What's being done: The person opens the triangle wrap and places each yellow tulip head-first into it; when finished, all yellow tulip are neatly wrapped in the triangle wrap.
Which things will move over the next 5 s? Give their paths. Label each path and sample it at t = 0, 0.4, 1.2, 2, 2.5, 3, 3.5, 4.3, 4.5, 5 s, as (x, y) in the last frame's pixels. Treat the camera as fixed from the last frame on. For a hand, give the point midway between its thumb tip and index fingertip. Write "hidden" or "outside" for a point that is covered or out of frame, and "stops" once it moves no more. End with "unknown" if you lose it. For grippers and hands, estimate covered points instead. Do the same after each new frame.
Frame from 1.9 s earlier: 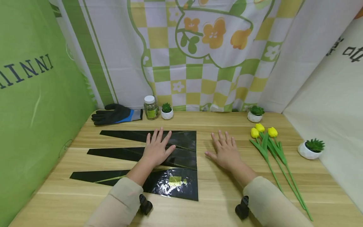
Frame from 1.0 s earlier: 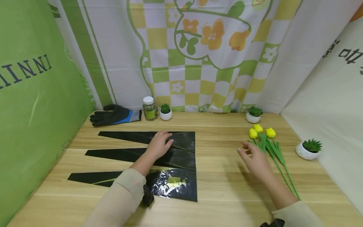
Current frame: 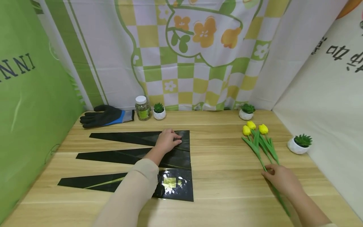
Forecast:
yellow tulip: (260, 160) (261, 160) (249, 152) (227, 132) (215, 132) (206, 136) (203, 138) stops
right hand: (264, 168) (267, 168) (248, 153) (221, 133) (205, 134) (198, 139) (200, 139) (214, 134) (214, 135) (207, 138)

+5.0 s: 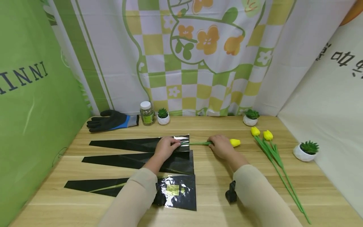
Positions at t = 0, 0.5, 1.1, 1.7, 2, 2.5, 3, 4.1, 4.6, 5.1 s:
yellow tulip: (204, 144) (195, 145) (192, 145) (192, 145) (189, 145) (180, 144) (170, 143) (158, 142) (155, 142) (154, 143)
right hand: (210, 143) (202, 144) (224, 140) (225, 144) (222, 143) (212, 141) (203, 141) (192, 142) stops

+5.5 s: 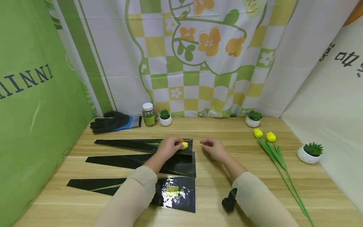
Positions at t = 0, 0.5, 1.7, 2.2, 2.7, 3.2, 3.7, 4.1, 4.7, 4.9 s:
yellow tulip: (276, 165) (276, 165) (276, 165) (278, 168) (278, 168) (276, 168) (275, 168) (272, 168) (254, 160) (248, 155)
left hand: (187, 143) (187, 143) (185, 138) (186, 136) (184, 143) (184, 157) stops
right hand: (204, 145) (231, 153) (283, 171) (281, 171) (279, 170) (278, 171) (278, 170) (274, 168) (256, 160) (249, 157)

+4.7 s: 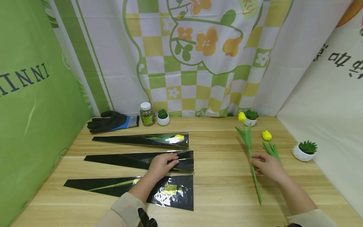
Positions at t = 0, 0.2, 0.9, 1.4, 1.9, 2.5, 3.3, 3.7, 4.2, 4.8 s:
yellow tulip: (251, 158) (245, 153) (231, 144) (224, 145) (213, 149) (208, 152) (206, 156) stops
right hand: (252, 158) (246, 155) (228, 145) (220, 146) (209, 151) (203, 153) (206, 159) (208, 159) (219, 152) (220, 154)

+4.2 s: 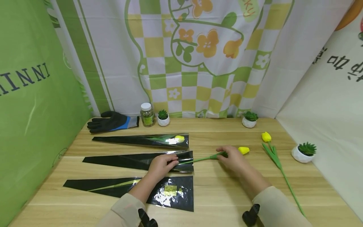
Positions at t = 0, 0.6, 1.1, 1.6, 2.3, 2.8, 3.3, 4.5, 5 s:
yellow tulip: (206, 158) (207, 159) (204, 160) (193, 162) (187, 162) (187, 162) (187, 162) (166, 161) (158, 162)
right hand: (219, 153) (220, 155) (216, 159) (205, 161) (199, 160) (217, 155) (226, 158) (203, 158) (196, 159)

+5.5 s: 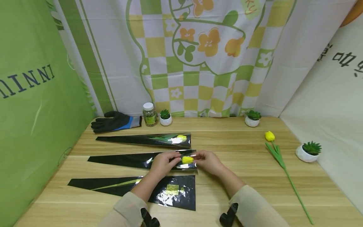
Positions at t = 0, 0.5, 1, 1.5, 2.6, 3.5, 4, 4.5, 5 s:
yellow tulip: (154, 161) (153, 162) (153, 161) (152, 156) (151, 152) stops
yellow tulip: (285, 171) (285, 171) (285, 171) (285, 171) (285, 171) (288, 173) (286, 172) (279, 170) (263, 162)
black triangular flower wrap: (146, 161) (146, 161) (146, 161) (145, 156) (144, 152) stops
left hand: (184, 156) (185, 157) (187, 160) (185, 155) (182, 150) (185, 172) (189, 184) stops
right hand: (195, 159) (193, 160) (198, 160) (226, 158) (285, 165) (288, 172) (287, 172) (279, 166) (261, 161)

